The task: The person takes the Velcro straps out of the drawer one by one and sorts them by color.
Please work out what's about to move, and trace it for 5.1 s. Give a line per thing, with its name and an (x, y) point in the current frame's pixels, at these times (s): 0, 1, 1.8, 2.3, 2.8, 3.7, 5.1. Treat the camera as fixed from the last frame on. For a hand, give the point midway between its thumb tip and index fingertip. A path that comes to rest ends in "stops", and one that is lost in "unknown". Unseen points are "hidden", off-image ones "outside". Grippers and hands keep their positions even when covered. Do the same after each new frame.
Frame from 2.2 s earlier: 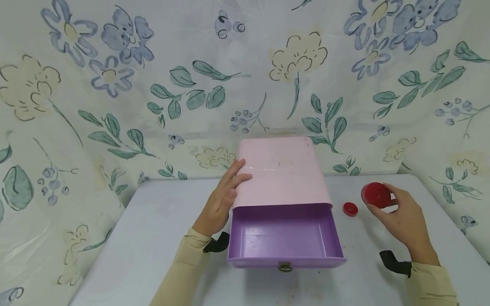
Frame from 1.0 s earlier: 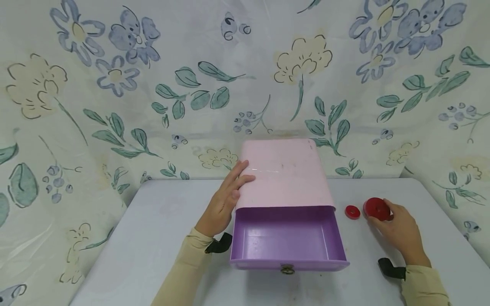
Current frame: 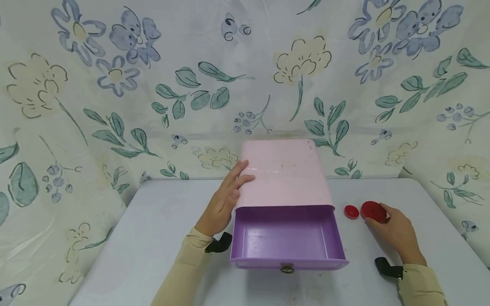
right hand: (360, 213) (360, 195) (354, 204) (331, 244) (290, 280) (275, 276) (274, 267)

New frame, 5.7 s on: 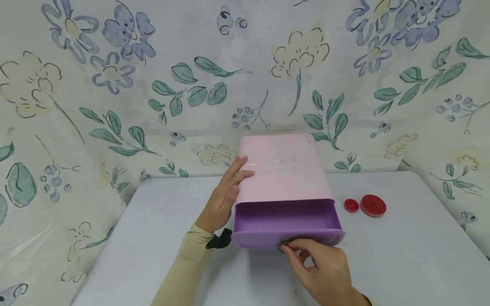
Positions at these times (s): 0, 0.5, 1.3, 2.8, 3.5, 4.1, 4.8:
purple plastic drawer: (287, 224) (286, 220) (285, 213) (285, 207) stops
right hand: (273, 247) (273, 237) (271, 222) (273, 216) (282, 221) (280, 231) (272, 230)

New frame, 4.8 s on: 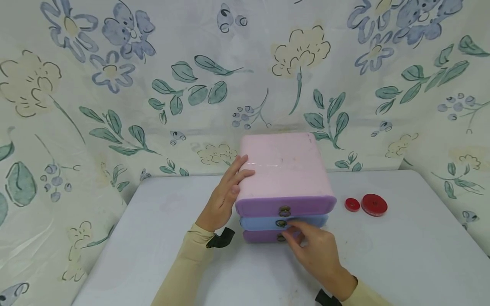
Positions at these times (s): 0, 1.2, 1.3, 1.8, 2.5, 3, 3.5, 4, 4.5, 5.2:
blue plastic drawer: (283, 223) (282, 223) (283, 223) (283, 224) (283, 224) (283, 224) (283, 227) (283, 228) (284, 231) (284, 237)
right hand: (272, 229) (273, 230) (274, 230) (275, 232) (274, 226) (273, 225) (274, 230) (272, 239) (272, 246) (272, 260)

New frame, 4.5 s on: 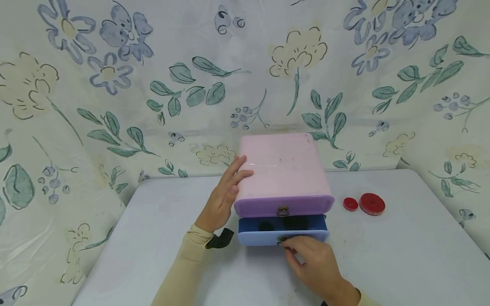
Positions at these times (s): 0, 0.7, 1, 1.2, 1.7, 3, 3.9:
blue plastic drawer: (283, 231) (283, 237) (283, 240) (284, 242) stops
right hand: (271, 246) (271, 260) (271, 267) (271, 271) (272, 278) (276, 279) (281, 241)

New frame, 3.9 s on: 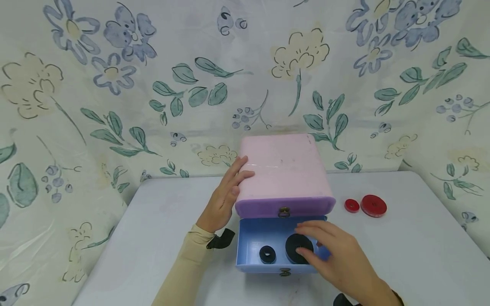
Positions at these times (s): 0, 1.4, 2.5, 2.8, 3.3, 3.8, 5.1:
large black Velcro roll: (299, 248) (300, 249) (299, 249) (299, 247) (304, 242) (306, 241) (338, 240)
right hand: (282, 242) (286, 249) (287, 252) (287, 249) (291, 246) (294, 245) (323, 243)

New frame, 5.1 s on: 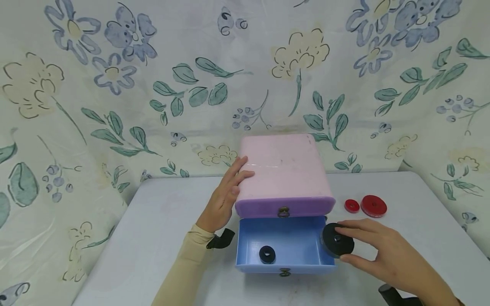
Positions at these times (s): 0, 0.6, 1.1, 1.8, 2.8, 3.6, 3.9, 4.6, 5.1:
large black Velcro roll: (338, 240) (350, 231) (350, 224) (352, 224) (352, 226) stops
right hand: (323, 243) (336, 234) (336, 227) (336, 226) (339, 229) (339, 229) (340, 227) (334, 224) (327, 228)

